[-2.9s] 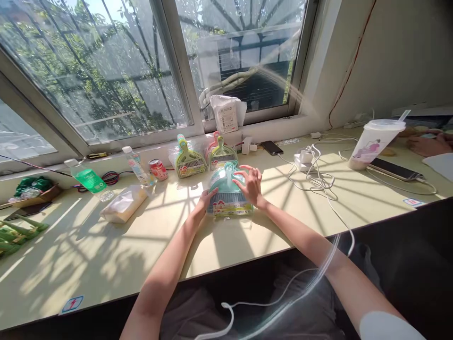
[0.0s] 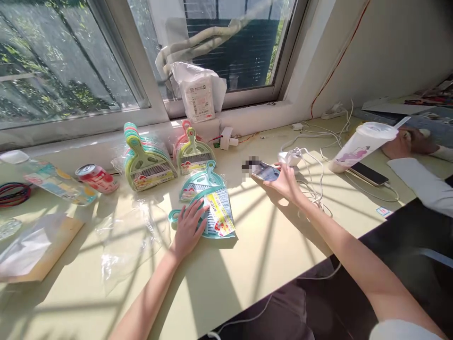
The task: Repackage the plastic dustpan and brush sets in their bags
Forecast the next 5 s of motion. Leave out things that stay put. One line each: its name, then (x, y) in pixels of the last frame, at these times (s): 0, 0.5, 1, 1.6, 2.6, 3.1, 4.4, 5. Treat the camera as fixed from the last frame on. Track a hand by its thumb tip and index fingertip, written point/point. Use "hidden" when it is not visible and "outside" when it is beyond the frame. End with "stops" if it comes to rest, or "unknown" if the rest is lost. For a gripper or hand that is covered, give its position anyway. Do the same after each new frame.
teal dustpan: (210, 213) (210, 213) (210, 213) (210, 213) (210, 213) (210, 213) (193, 214) (197, 230)
teal hand brush: (213, 213) (213, 213) (213, 213) (213, 213) (213, 213) (213, 213) (194, 214) (195, 223)
yellow paper label: (221, 214) (221, 214) (221, 214) (221, 214) (221, 214) (221, 214) (227, 225) (268, 263)
black smartphone: (263, 171) (292, 255) (281, 247) (286, 240) (253, 134) (253, 137) (256, 160) (256, 160)
left hand: (204, 217)/(210, 208) (204, 218)/(209, 207) (202, 219)/(205, 207) (200, 217)/(205, 206) (182, 215)/(186, 200) (174, 210)/(173, 202) (165, 208)/(169, 212) (182, 220)/(182, 213)
right hand: (262, 178)/(273, 166) (295, 273)/(304, 243) (278, 258)/(285, 228) (281, 251)/(299, 241) (246, 139)/(256, 131) (245, 140)/(249, 128) (225, 193)/(213, 185) (198, 208)/(196, 202)

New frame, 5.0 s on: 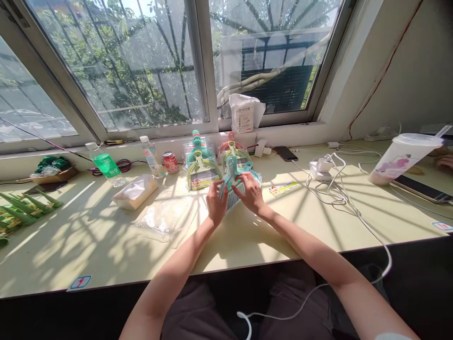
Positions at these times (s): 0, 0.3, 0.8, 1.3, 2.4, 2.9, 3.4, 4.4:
teal dustpan: (234, 194) (233, 192) (235, 192) (221, 194) (242, 207) (239, 207) (244, 201) (258, 190)
teal hand brush: (233, 189) (234, 188) (234, 187) (262, 195) (242, 209) (239, 208) (244, 203) (257, 193)
left hand: (225, 184)/(225, 183) (229, 187)/(230, 181) (227, 184)/(230, 179) (202, 184)/(205, 188) (239, 194)/(237, 194) (236, 189)/(232, 197) (229, 182)/(231, 193) (199, 187)/(205, 187)
right hand: (235, 184)/(234, 181) (234, 181)/(235, 185) (234, 180)/(238, 186) (249, 180)/(257, 187) (237, 188)/(238, 195) unknown

